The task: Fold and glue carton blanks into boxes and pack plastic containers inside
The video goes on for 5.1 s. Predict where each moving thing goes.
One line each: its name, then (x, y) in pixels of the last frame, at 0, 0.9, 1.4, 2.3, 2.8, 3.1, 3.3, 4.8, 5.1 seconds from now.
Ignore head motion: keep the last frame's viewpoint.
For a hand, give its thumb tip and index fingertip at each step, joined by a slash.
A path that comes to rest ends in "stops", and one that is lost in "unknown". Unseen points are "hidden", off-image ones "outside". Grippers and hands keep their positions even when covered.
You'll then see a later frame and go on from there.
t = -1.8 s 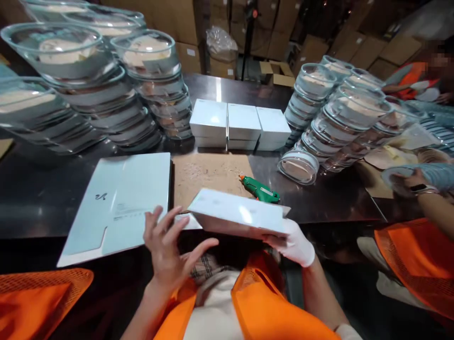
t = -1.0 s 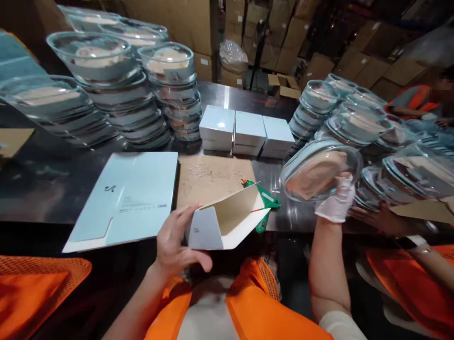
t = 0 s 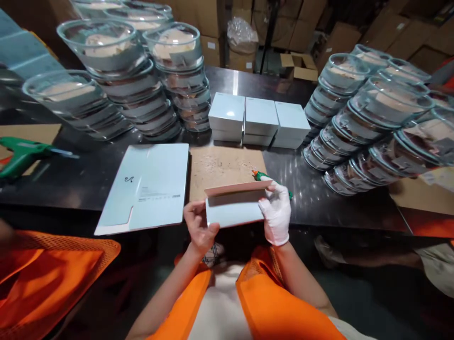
white carton box: (238, 205) (219, 227) (235, 230) (233, 230) (235, 229) (240, 237) (233, 236) (299, 110) (298, 110)
green glue gun: (267, 179) (291, 189) (292, 195) (294, 206) (274, 189) (278, 191) stops
left hand: (214, 223)/(202, 201) (210, 229)/(204, 219) (235, 223)/(231, 214) (225, 223)/(220, 215) (223, 226)/(218, 217) (225, 223)/(218, 212) (224, 222)/(213, 207) (186, 220)/(167, 204) (151, 184)/(134, 175)
right hand: (259, 195)/(265, 188) (278, 208)/(288, 203) unknown

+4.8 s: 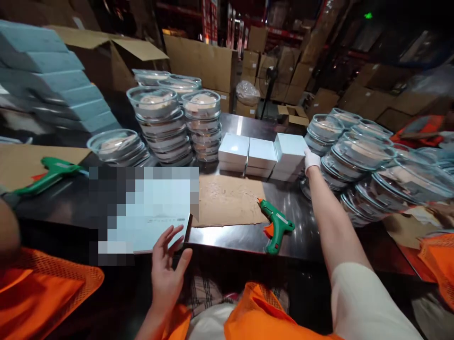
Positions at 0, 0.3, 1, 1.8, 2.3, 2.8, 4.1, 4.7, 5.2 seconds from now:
green glue gun: (277, 222) (277, 222) (277, 222) (277, 222) (277, 222) (277, 222) (284, 238) (282, 241) (281, 243)
white carton box: (152, 208) (152, 208) (144, 208) (215, 286) (202, 255) (237, 258) (230, 266) (233, 263) (236, 263)
left hand: (189, 244)/(172, 227) (163, 206)/(148, 197) (148, 198)/(114, 196) (211, 296)/(215, 256) (198, 271)/(190, 253) (221, 285)/(216, 262) (225, 251)/(222, 241) (234, 255)/(230, 243) (229, 257)/(225, 245)
right hand: (305, 139)/(303, 146) (305, 143)/(304, 149) (271, 233)/(269, 224) (251, 263)/(240, 271) (267, 275)/(263, 247) (259, 248)/(259, 236) (274, 262)/(274, 275) unknown

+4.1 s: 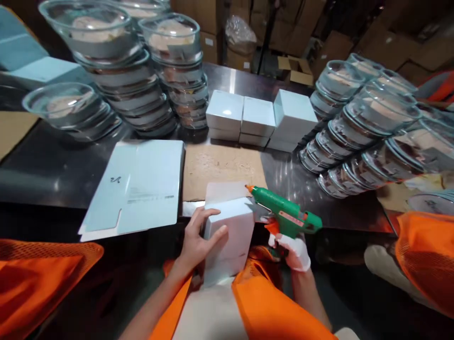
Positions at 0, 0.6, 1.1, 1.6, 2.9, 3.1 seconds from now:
green glue gun: (286, 212) (282, 213) (280, 213) (276, 186) (279, 190) (279, 190)
white carton box: (228, 236) (231, 233) (235, 233) (227, 235) (195, 217) (235, 212)
left hand: (223, 223)/(219, 214) (232, 227)/(227, 216) (226, 228)/(222, 217) (214, 224)/(208, 213) (176, 216)/(151, 216) (203, 212)/(182, 204)

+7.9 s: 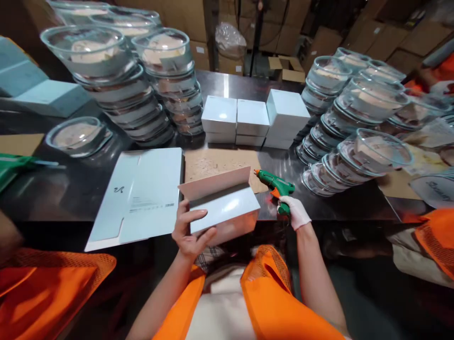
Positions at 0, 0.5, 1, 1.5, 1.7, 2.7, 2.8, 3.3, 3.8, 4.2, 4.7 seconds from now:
green glue gun: (277, 186) (288, 206) (256, 220) (284, 204) (275, 185) stops
white carton box: (222, 210) (230, 231) (232, 232) (231, 230) (230, 233) (231, 234) (231, 234) (232, 232) (233, 171) (254, 107) (251, 105)
white carton box: (140, 196) (140, 196) (140, 196) (140, 196) (140, 196) (140, 196) (140, 196) (140, 196) (140, 196) (140, 196) (131, 193)
left hand: (214, 223)/(204, 211) (227, 218)/(221, 212) (232, 222)/(227, 214) (226, 224)/(219, 217) (221, 224)/(214, 217) (226, 222)/(222, 221) (227, 222)/(225, 221) (222, 216)/(218, 216) (177, 208)/(162, 187) (181, 216)/(164, 202) (128, 180)/(97, 179)
right hand: (276, 196)/(280, 200) (271, 224)/(268, 224) (248, 240)/(251, 238) (270, 218)/(272, 217) (269, 192)/(264, 196) (248, 224)/(241, 216) (249, 221)/(242, 216) (252, 225)/(248, 201) (254, 194)/(252, 181) (255, 116)/(255, 98) (258, 210)/(251, 199)

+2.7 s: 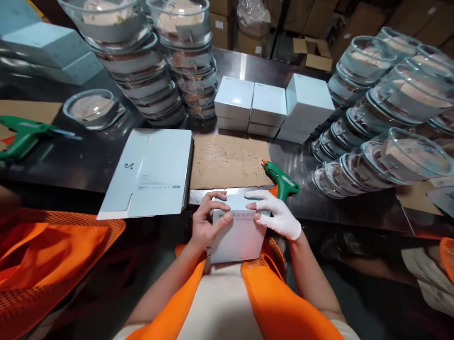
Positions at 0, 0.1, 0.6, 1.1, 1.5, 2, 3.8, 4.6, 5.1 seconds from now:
green glue gun: (282, 180) (282, 180) (282, 180) (282, 180) (282, 180) (282, 180) (282, 180) (301, 178) (291, 178)
white carton box: (237, 228) (237, 228) (238, 225) (245, 161) (274, 92) (272, 89) stops
white carton box: (150, 173) (150, 173) (150, 173) (150, 173) (150, 173) (141, 171) (241, 217) (224, 219) (235, 219)
left hand: (231, 213)/(227, 211) (233, 212)/(230, 211) (227, 206)/(224, 205) (184, 192)/(171, 169) (187, 200)/(171, 184) (138, 158)/(110, 154) (232, 246)/(220, 219) (214, 210)/(209, 202) (234, 212)/(230, 203)
right hand: (254, 217)/(246, 208) (254, 215)/(247, 209) (257, 219)/(256, 194) (263, 187)/(263, 173) (273, 104)/(276, 82) (264, 204)/(258, 192) (261, 210)/(272, 195) (285, 198)/(292, 200) unknown

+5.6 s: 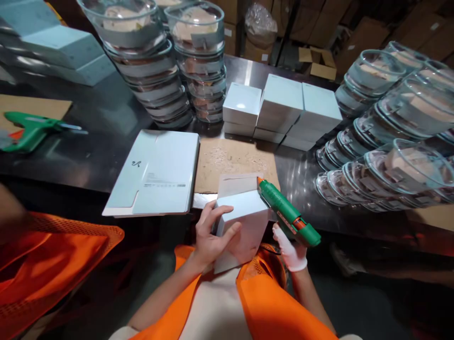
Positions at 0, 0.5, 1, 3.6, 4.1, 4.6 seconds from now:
white carton box: (240, 227) (233, 230) (243, 234) (251, 238) (251, 212) (244, 197)
clear oval container: (419, 166) (419, 166) (419, 166) hidden (288, 182) (238, 201)
left hand: (236, 221)/(231, 211) (219, 219)/(212, 209) (228, 224)/(223, 212) (222, 238)/(236, 214) (217, 239)/(216, 195) (226, 223)/(214, 195)

